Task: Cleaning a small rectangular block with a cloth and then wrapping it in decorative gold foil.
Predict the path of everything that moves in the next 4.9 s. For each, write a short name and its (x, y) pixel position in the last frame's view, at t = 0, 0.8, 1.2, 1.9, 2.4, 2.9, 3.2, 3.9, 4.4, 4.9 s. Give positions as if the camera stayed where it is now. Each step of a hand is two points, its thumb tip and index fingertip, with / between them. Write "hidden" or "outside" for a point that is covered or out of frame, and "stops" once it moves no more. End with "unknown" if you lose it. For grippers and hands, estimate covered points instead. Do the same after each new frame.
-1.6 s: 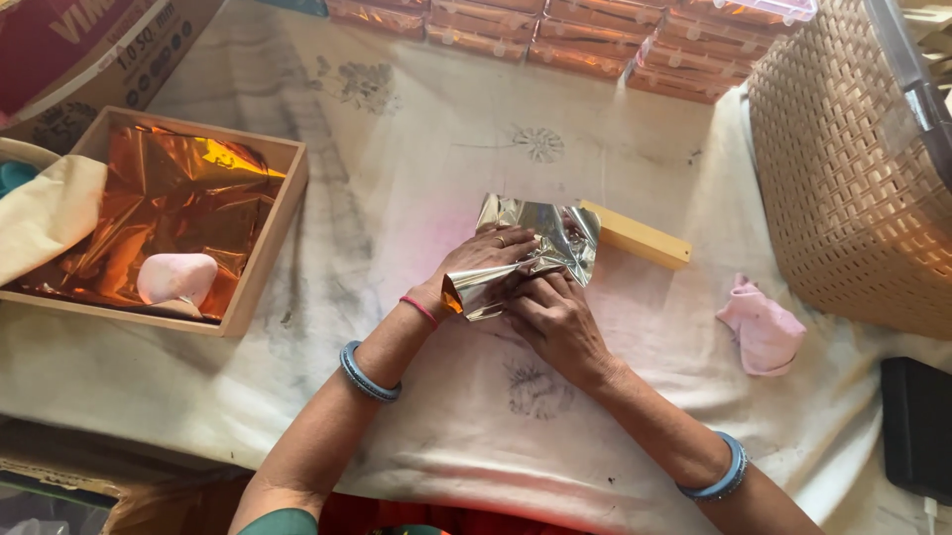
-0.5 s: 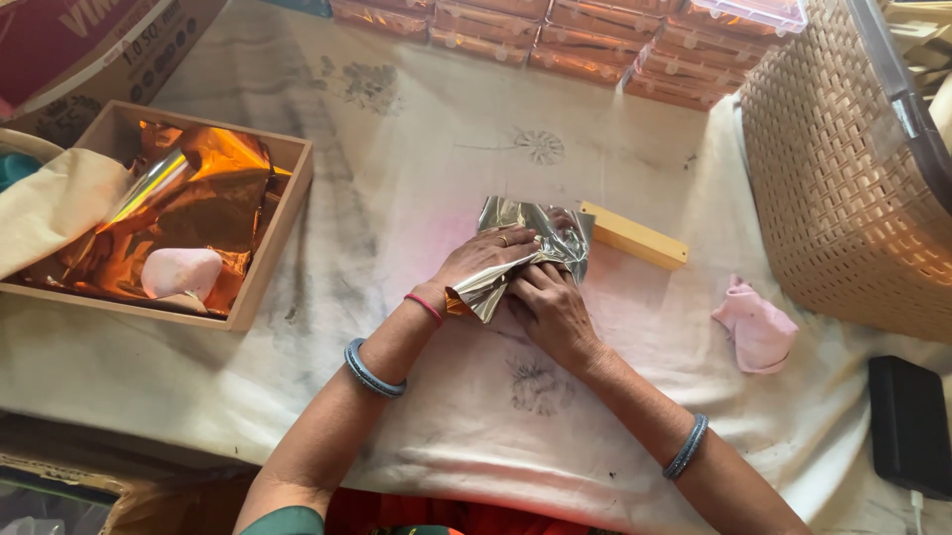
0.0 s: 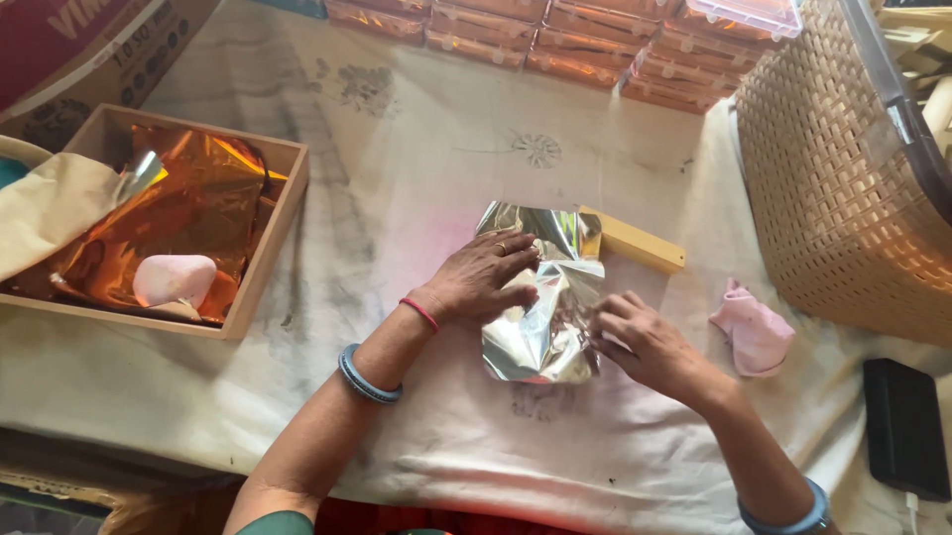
gold and silver foil sheet: (544, 291) (526, 269) (538, 267) (530, 278) (549, 282) (536, 278) (530, 284) (551, 282) (532, 262) (541, 270)
left hand: (534, 296)/(533, 261) (518, 300)/(531, 241) (519, 298)/(534, 247) (498, 280)/(542, 243) (524, 307)/(537, 249) (519, 262)/(528, 240) (521, 233)/(528, 226) (522, 282)/(523, 253) (568, 316)/(567, 259) (518, 302)/(577, 270)
right hand: (595, 341)/(597, 329) (541, 235)/(540, 211) (585, 321)/(566, 313) (533, 214)/(522, 211) (565, 307)/(579, 337) (548, 351)/(535, 294) (522, 376)/(506, 302) (511, 387)/(505, 337) (598, 343)/(589, 318) (632, 258)/(642, 218)

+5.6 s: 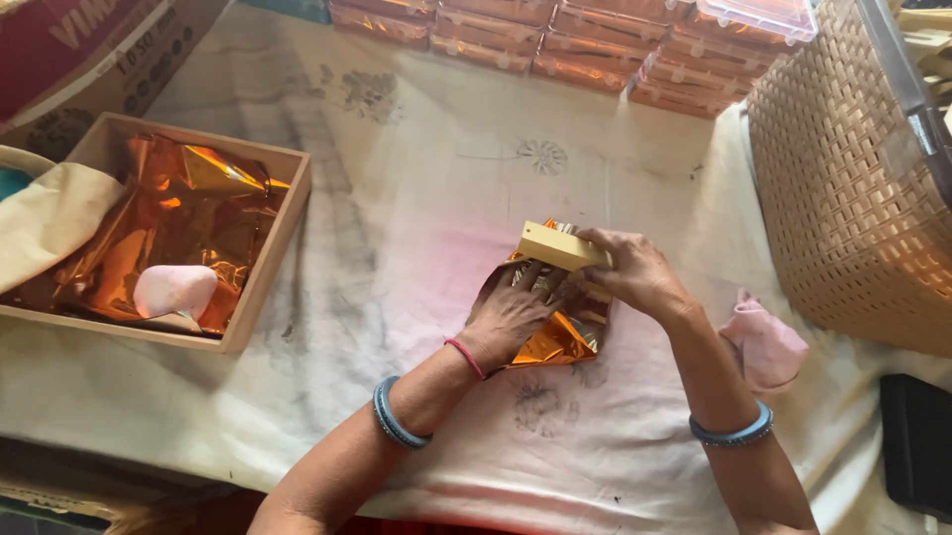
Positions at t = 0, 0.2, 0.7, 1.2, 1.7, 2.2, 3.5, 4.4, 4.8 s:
gold and silver foil sheet: (556, 309) (552, 306) (554, 305) (552, 309) (540, 301) (536, 300) (549, 303) (529, 278) (541, 277)
small beige rectangular block: (565, 248) (577, 226) (610, 273) (549, 239) (547, 251) (541, 255) (554, 266) stops
left hand: (528, 315)/(574, 277) (554, 334)/(584, 284) (548, 319)/(586, 287) (580, 361)/(584, 292) (533, 336)/(558, 304) (531, 334)/(554, 308) (533, 349)/(561, 311) (514, 213)/(536, 187) (515, 235)/(525, 229)
right hand: (578, 276)/(578, 235) (585, 256)/(598, 213) (628, 295)/(630, 256) (564, 265)/(562, 229) (563, 274)/(564, 236) (556, 278)/(561, 240) (580, 244)/(585, 236) (580, 287)/(577, 268) (581, 290)/(579, 269)

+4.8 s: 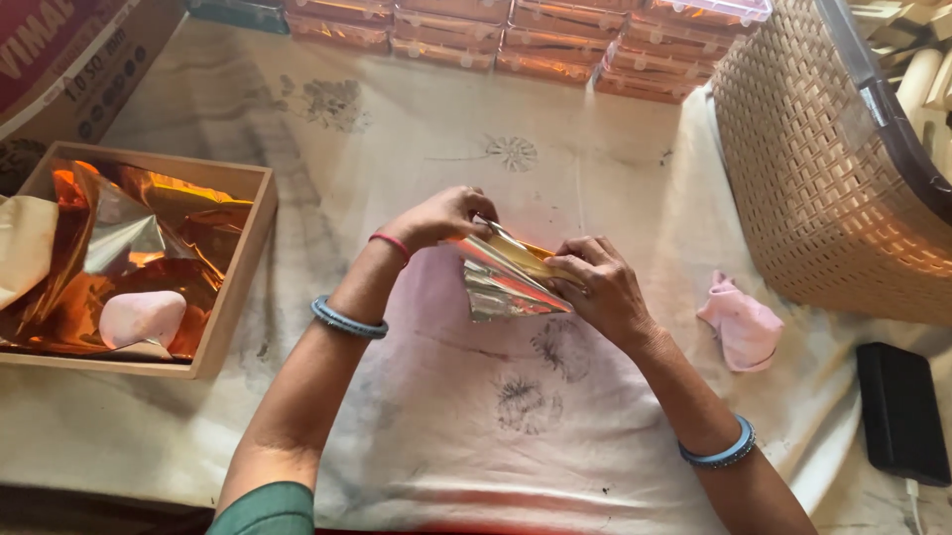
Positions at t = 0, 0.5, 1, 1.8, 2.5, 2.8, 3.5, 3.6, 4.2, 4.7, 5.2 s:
gold and silver foil sheet: (513, 273) (509, 280) (524, 273) (525, 268) (513, 275) (507, 270) (550, 239) (550, 242) (538, 246) (572, 269) (569, 304)
small beige rectangular block: (527, 259) (517, 272) (527, 264) hidden hidden hidden hidden hidden (548, 248) hidden hidden
left hand: (485, 234)/(495, 227) (479, 264)/(471, 259) (480, 263)/(476, 252) (465, 264)/(475, 248) (464, 284)/(472, 266) (462, 266)/(466, 249) (536, 270)/(540, 235) (542, 275)/(547, 264) (491, 288)/(491, 197) (525, 272)/(457, 114) (527, 358)/(549, 307)
right hand: (553, 283)/(549, 263) (562, 278)/(559, 264) (609, 249)/(619, 255) (558, 230)/(560, 227) (550, 275)/(538, 251) (547, 273)/(537, 245) (584, 258)/(568, 243) (584, 261)/(569, 242) (585, 268)/(576, 233) (624, 311)/(633, 248) (600, 300)/(599, 244)

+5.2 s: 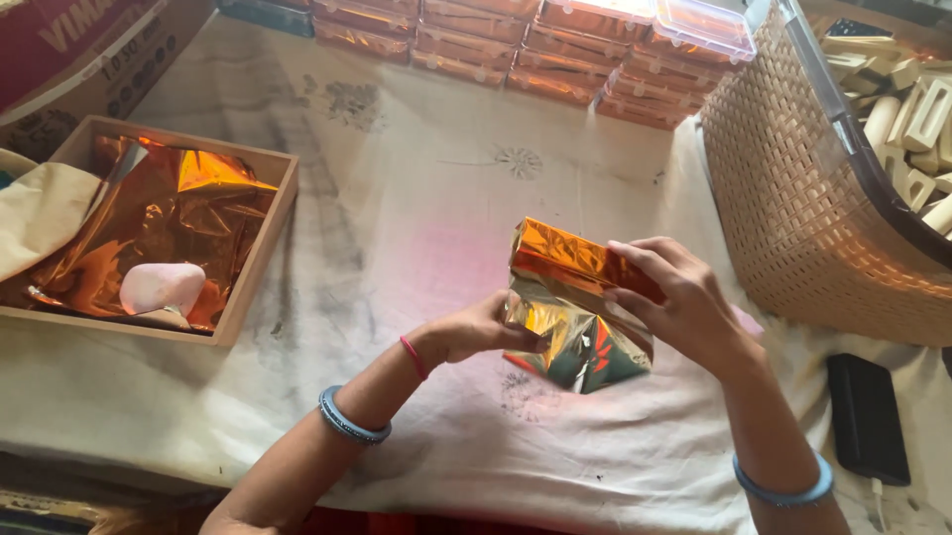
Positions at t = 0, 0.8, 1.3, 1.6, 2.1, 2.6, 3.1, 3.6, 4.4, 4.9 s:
gold and silver foil sheet: (580, 300) (560, 240) (605, 273) (549, 270) (571, 283) (545, 269) (555, 280) (562, 271) stops
left hand: (539, 349)/(558, 306) (483, 233)/(463, 237) (589, 260)/(565, 263) (530, 349)/(506, 340) (609, 250)/(596, 239) (545, 324)/(548, 321) (543, 285)/(540, 270) (539, 259)/(560, 224) (537, 247)/(545, 235) (536, 247)/(545, 230)
right hand: (611, 295)/(612, 245) (583, 261)/(581, 241) (578, 269)/(580, 241) (572, 267)/(582, 240) (591, 264)/(590, 254) (574, 268)/(585, 239) (573, 268)/(585, 239) (582, 266)/(583, 241) (623, 253)/(626, 237) (601, 241)/(592, 231)

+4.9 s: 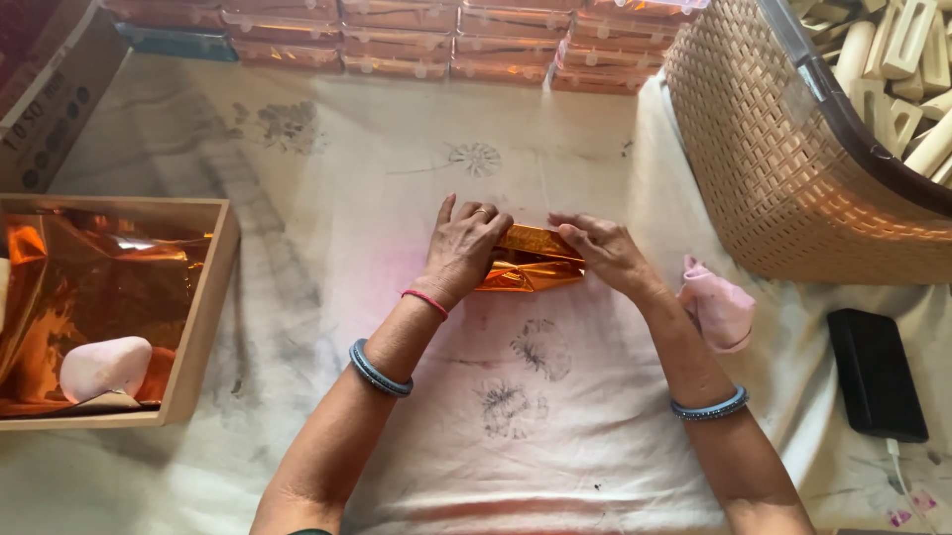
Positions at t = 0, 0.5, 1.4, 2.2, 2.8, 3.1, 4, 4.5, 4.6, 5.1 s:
gold and silver foil sheet: (528, 259) (522, 258) (512, 277) (526, 280) (528, 278) (525, 283) (516, 277) (516, 285) stops
left hand: (497, 246)/(504, 226) (500, 250)/(506, 223) (540, 388)/(537, 349) (495, 253)/(502, 254) (490, 253)/(499, 252) (495, 269)/(494, 266) (507, 297)/(490, 262) (490, 284)/(479, 256) (490, 280)/(461, 239) (498, 293)/(487, 242)
right hand: (562, 229)/(553, 219) (548, 249)/(547, 224) (548, 266)/(546, 228) (550, 264)/(548, 230) (549, 262)/(551, 239) (544, 266)/(546, 244) (544, 270)/(541, 235) (543, 278)/(543, 249) (543, 278)/(544, 249) (542, 266)/(542, 248)

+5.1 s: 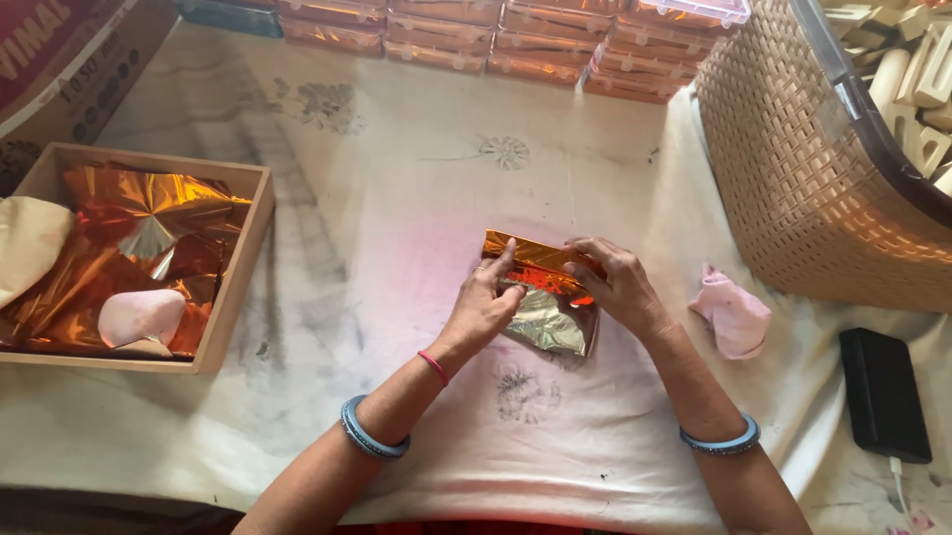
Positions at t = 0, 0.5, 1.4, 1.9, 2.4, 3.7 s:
left hand: (519, 289)/(512, 238) (508, 288)/(512, 252) (518, 263)/(519, 243) (518, 276)/(519, 257) (517, 265)/(508, 253) (518, 281)/(533, 240)
right hand: (566, 267)/(568, 249) (562, 284)/(559, 249) (567, 282)/(565, 253) (573, 285)/(572, 249) (566, 292)/(574, 259) (578, 307)/(576, 265)

